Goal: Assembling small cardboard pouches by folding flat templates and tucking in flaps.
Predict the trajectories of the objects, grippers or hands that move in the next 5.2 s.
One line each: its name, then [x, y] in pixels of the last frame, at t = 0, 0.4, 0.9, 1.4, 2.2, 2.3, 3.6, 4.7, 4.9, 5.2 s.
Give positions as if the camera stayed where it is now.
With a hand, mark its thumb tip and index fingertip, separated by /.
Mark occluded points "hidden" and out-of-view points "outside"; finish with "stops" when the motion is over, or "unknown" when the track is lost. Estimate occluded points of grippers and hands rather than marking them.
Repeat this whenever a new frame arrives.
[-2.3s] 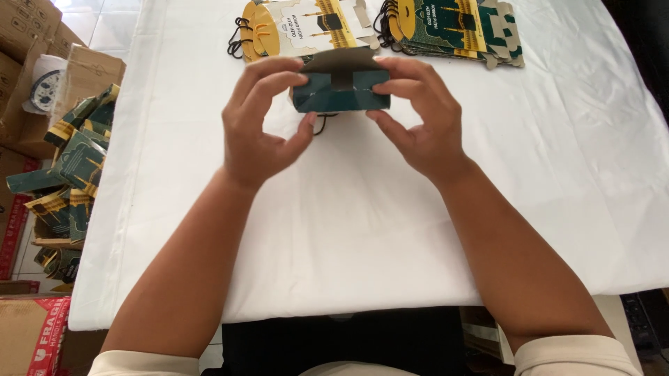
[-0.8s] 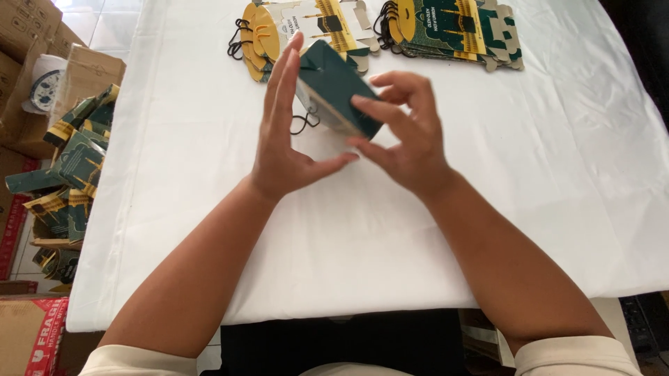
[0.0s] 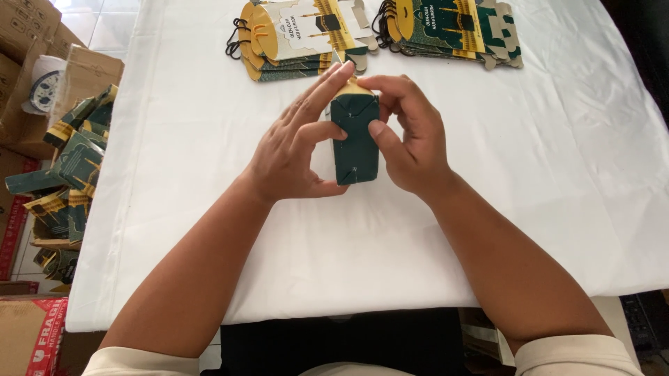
green and yellow cardboard pouch: [353, 127] [352, 127] [350, 123] [345, 112] [342, 123] [341, 126] [321, 56] [334, 99] [337, 93] [349, 106]
left hand: [358, 182]/[340, 134] [356, 170]/[331, 134] [355, 166]/[328, 130] [359, 151]/[330, 119] [341, 159]/[319, 111] [344, 169]/[320, 113] [321, 105]/[311, 83] [351, 145]/[299, 65] [355, 149]/[299, 65] [348, 136]/[323, 74]
right hand: [378, 120]/[364, 87] [348, 135]/[363, 110] [361, 120]/[368, 102] [360, 129]/[372, 79] [346, 150]/[363, 90] [341, 147]/[354, 96] [377, 80]/[376, 68] [333, 138]/[359, 80] [336, 146]/[372, 63] [394, 185]/[366, 113]

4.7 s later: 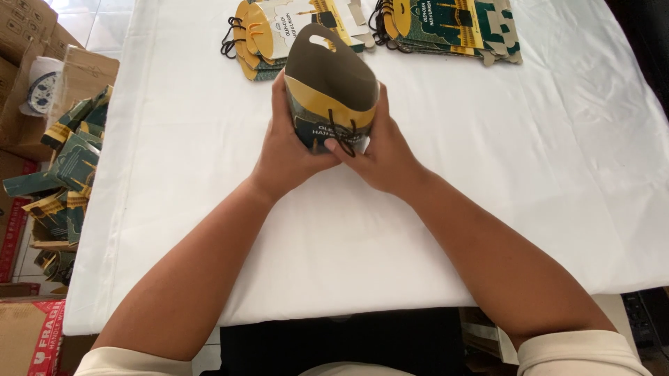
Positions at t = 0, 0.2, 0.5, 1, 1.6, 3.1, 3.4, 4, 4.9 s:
green and yellow cardboard pouch: [329, 99] [331, 93] [345, 106] [340, 100] [350, 106] [336, 126] stops
left hand: [347, 145]/[293, 65] [351, 150]/[293, 65] [343, 136]/[317, 74] [343, 139]/[311, 73] [342, 143]/[326, 88] [324, 132]/[319, 109] [319, 122]/[299, 107] [306, 112]/[278, 77] [337, 133]/[327, 91]
right hand: [328, 139]/[354, 80] [331, 147]/[367, 62] [389, 187]/[360, 113] [380, 135]/[362, 135] [471, 109]/[457, 104] [349, 127]/[350, 102] [358, 119]/[367, 92] [378, 112]/[371, 82] [351, 136]/[357, 78]

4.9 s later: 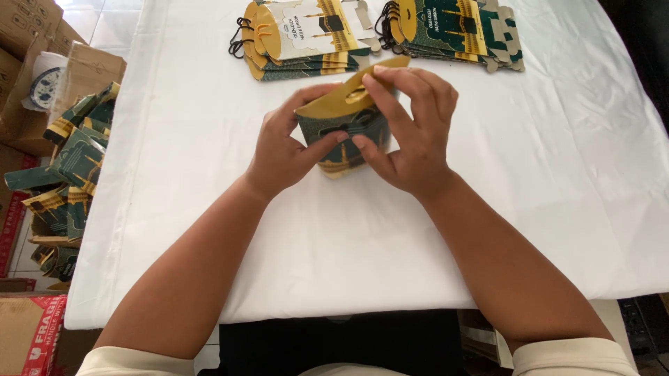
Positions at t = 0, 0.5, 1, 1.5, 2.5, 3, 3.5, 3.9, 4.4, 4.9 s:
green and yellow cardboard pouch: [345, 123] [349, 114] [339, 122] [345, 127] [149, 73] [45, 173] hidden hidden hidden hidden
left hand: [344, 133]/[335, 91] [345, 139]/[336, 102] [311, 108]/[329, 105] [314, 103]/[330, 115] [125, 101]/[93, 96] outside [250, 80]/[232, 59] [332, 131]/[325, 119] [330, 131]/[326, 115] [329, 126]/[326, 112]
right hand: [359, 136]/[366, 80] [368, 104]/[376, 75] [388, 110]/[349, 96] [374, 103]/[357, 108] [340, 141]/[331, 115] [333, 152]/[325, 148] [336, 142]/[332, 140] [403, 85]/[410, 77] [442, 53]/[441, 30] [457, 57]/[454, 49]

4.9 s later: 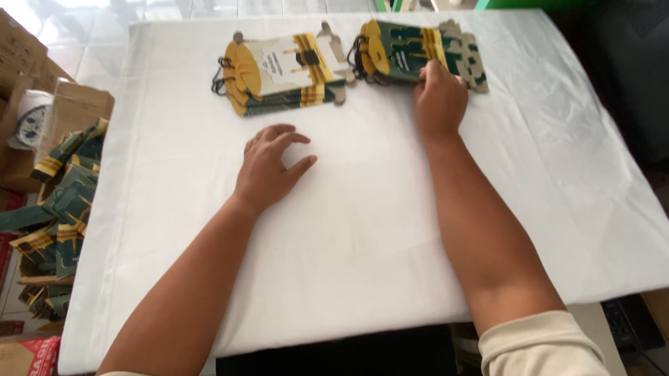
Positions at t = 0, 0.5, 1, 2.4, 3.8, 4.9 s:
green and yellow cardboard pouch template: [420, 50] [307, 106] [295, 110] [309, 130] [322, 126] [308, 142]
left hand: [312, 157]/[308, 143] [252, 109]/[275, 94] [277, 126]/[271, 116] [319, 142]/[294, 99] [335, 167]/[325, 126] [297, 157]/[290, 140]
right hand: [427, 84]/[424, 77] [335, 106]/[335, 112] [333, 119]/[336, 96] [319, 158]/[341, 147] [358, 132]/[343, 131] [325, 147]/[309, 137]

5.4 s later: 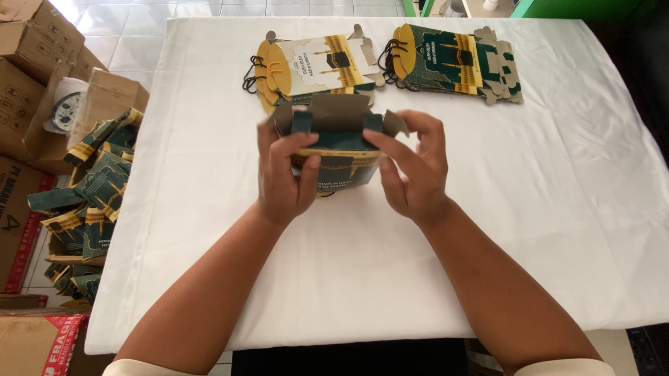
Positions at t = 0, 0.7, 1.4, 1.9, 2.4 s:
green and yellow cardboard pouch template: [337, 146] [345, 135] [349, 133] [348, 128] [343, 120]
left hand: [312, 160]/[312, 139] [353, 194]/[354, 141] [348, 183]/[350, 161] [350, 181]/[346, 163] [319, 165]/[260, 93]
right hand: [385, 157]/[368, 138] [351, 195]/[348, 160] [362, 165]/[361, 148] [341, 185]/[349, 155] [362, 159]/[383, 133]

